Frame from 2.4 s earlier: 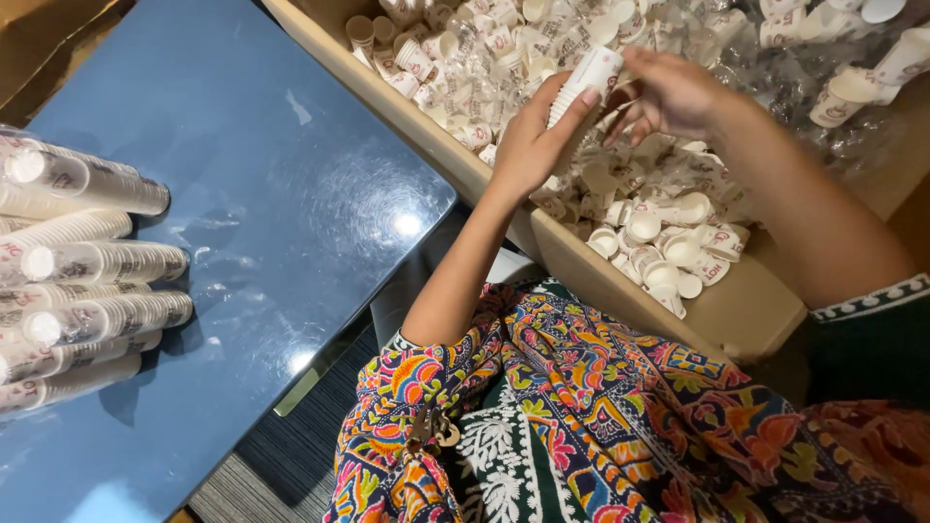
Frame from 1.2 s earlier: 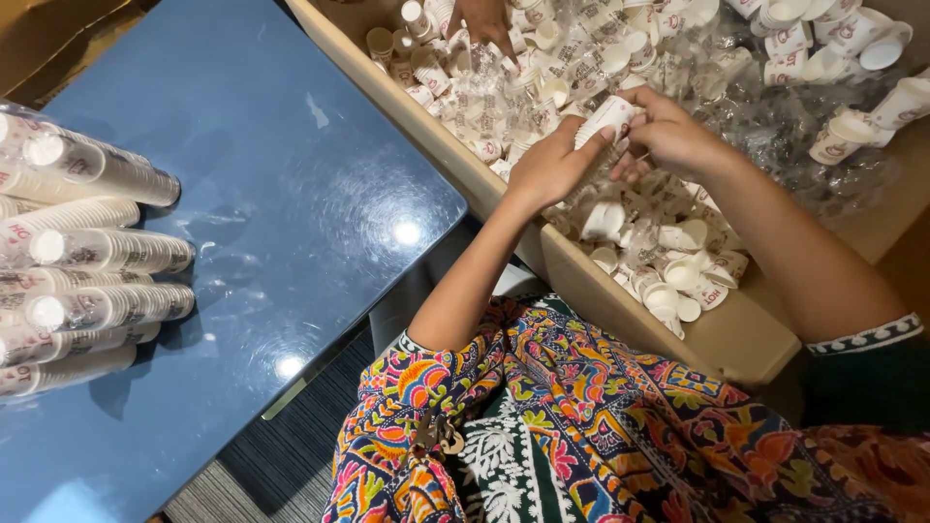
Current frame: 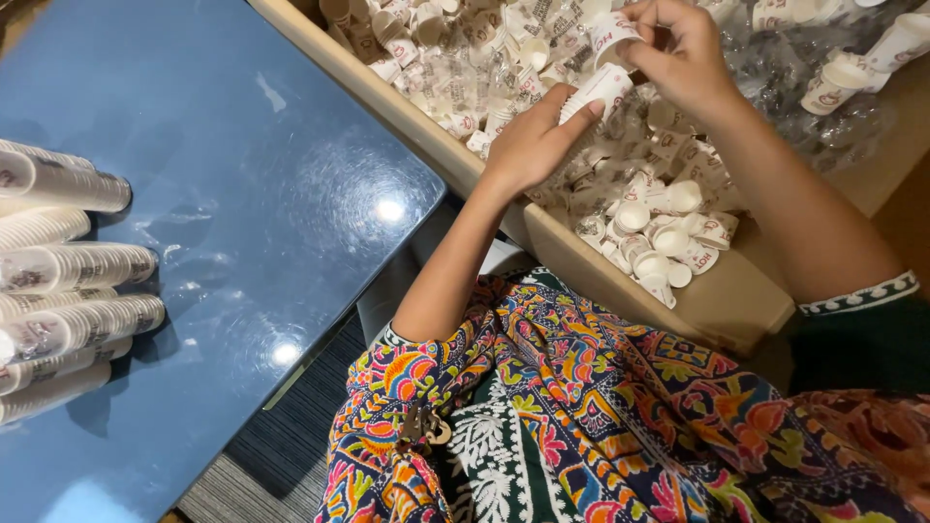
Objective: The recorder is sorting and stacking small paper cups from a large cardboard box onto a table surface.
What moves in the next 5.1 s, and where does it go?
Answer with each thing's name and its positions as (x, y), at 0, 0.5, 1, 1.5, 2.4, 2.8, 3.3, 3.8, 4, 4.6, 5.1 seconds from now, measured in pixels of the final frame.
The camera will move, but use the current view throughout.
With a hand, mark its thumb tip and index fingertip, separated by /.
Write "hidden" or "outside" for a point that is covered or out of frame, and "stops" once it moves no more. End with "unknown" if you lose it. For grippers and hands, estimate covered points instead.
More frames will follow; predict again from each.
stack of white paper cups: (591, 99) (591, 95) (590, 95) (592, 100) (592, 100) (597, 96) (597, 90) (602, 97) (603, 96) (600, 97) (571, 80)
white printed paper cup: (615, 35) (612, 75) (608, 78) (612, 83) hidden hidden hidden hidden hidden hidden hidden
white printed paper cup: hidden hidden hidden (658, 51) (650, 48) (618, 77) hidden hidden hidden hidden hidden
white printed paper cup: hidden hidden hidden (670, 77) (696, 61) (656, 95) (621, 70) (626, 78) (626, 79) (622, 78) hidden
white paper cup marked HOT: hidden hidden hidden hidden hidden hidden hidden hidden hidden (623, 20) (600, 24)
left hand: (596, 105)/(579, 103) (601, 95)/(588, 99) (600, 96)/(580, 94) (603, 101)/(579, 103) (604, 101)/(584, 104) (607, 103)/(595, 85) (607, 102)/(593, 84) (608, 109)/(597, 90) (609, 108)/(596, 90) (604, 107)/(589, 86) (576, 73)/(568, 59)
right hand: (627, 53)/(649, 57) (667, 48)/(661, 32) (642, 154)/(643, 140) (644, 69)/(638, 47) (688, 29)/(636, 39) (638, 62)/(615, 60) (651, 0)/(593, 25) (651, 147)/(636, 134) (645, 145)/(639, 141) (632, 45)/(643, 20) (630, 39)/outside

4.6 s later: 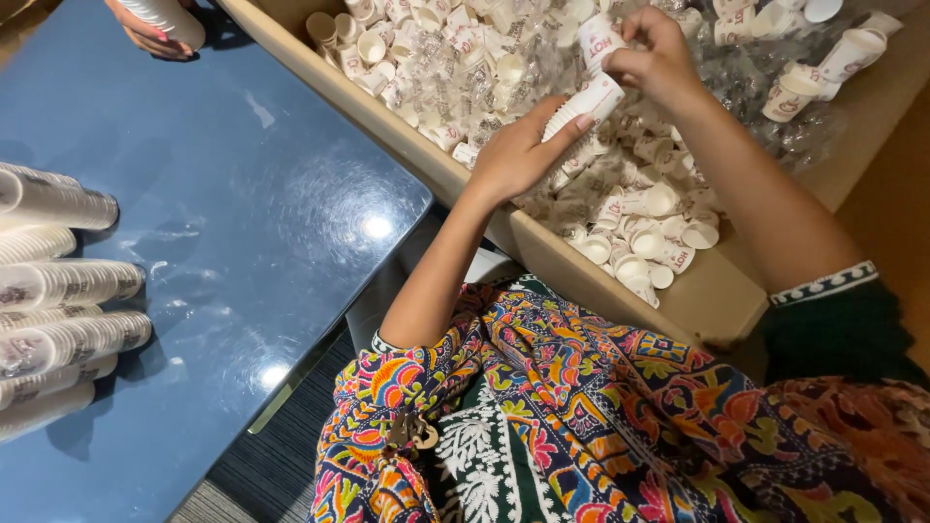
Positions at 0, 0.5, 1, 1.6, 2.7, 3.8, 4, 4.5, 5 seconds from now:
stack of white paper cups: (580, 112) (552, 97) (554, 90) (568, 93) (573, 94) (550, 110) (545, 115) (520, 100) (517, 104)
white paper cup marked HOT: (600, 41) (578, 44) (572, 60) (585, 73) hidden hidden hidden hidden hidden
left hand: (584, 122)/(570, 101) (556, 89)/(549, 76) (558, 92)/(558, 80) (569, 102)/(562, 87) (571, 111)/(558, 90) (532, 86)/(535, 61) (539, 89)/(530, 49) (499, 69)/(495, 35) (496, 70)/(492, 38)
right hand: (609, 64)/(619, 40) (607, 58)/(597, 17) (616, 44)/(605, 54) (606, 139)/(602, 109) (596, 126)/(606, 134) (581, 76)/(584, 32) (576, 81)/(578, 34) (567, 105)/(557, 86) (554, 144)/(555, 141)

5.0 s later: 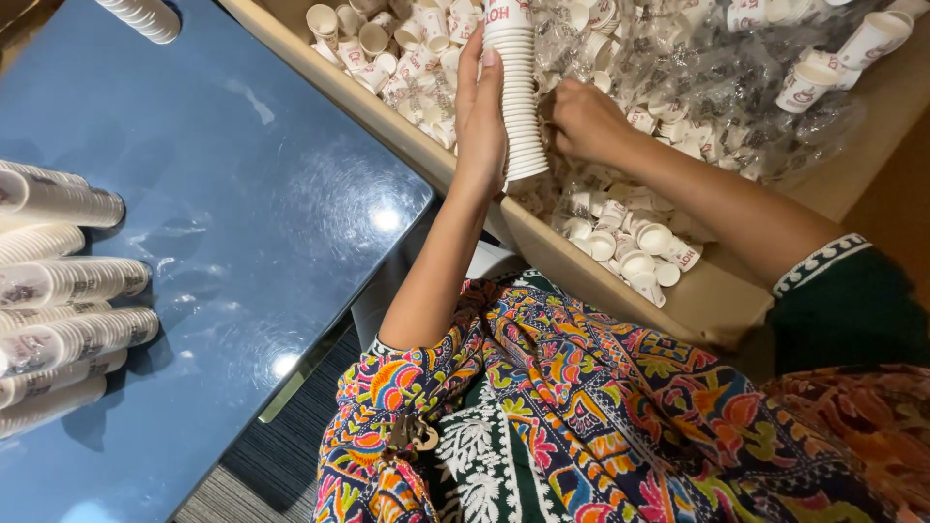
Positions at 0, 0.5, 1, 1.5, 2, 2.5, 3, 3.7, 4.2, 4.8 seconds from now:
stack of white paper cups: (516, 90) (519, 83) (581, 128) (566, 119) (563, 115) (554, 110) (550, 106) (539, 97) (514, 85) (516, 81)
clear plastic sleeve: hidden (591, 47) (662, 5) (628, 12) (611, 3) (566, 1) outside (549, 29) (512, 38) (512, 48)
left hand: (493, 56)/(488, 22) (495, 53)/(494, 23) (578, 105)/(592, 65) (565, 91)/(572, 59) (567, 88)/(571, 48) (553, 84)/(551, 46) (549, 80)/(544, 45) (536, 67)/(523, 53) (485, 47)/(495, 49) (487, 39)/(489, 47)
right hand: (557, 130)/(558, 128) (576, 70)/(571, 50) outside outside (623, 19)/outside (608, 17)/outside (624, 1)/(622, 3) (575, 93)/(556, 96) (531, 180)/(524, 74) (545, 178)/(531, 66)

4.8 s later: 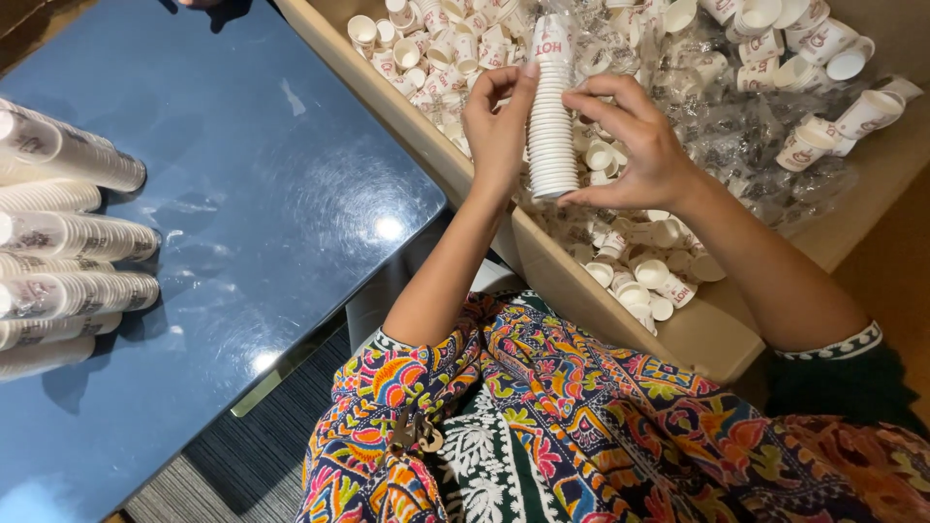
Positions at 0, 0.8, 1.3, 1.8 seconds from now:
stack of white paper cups: (551, 110) (617, 123) (598, 127) (645, 91)
clear plastic sleeve: (552, 80) (610, 127) (595, 122) (638, 98)
left hand: (528, 69)/(527, 76) (596, 134)/(588, 144) (590, 122)/(589, 133) (570, 104)/(567, 115)
right hand: (566, 203)/(570, 98) (629, 107)/(645, 106) (605, 139)/(605, 118) (663, 88)/(666, 58)

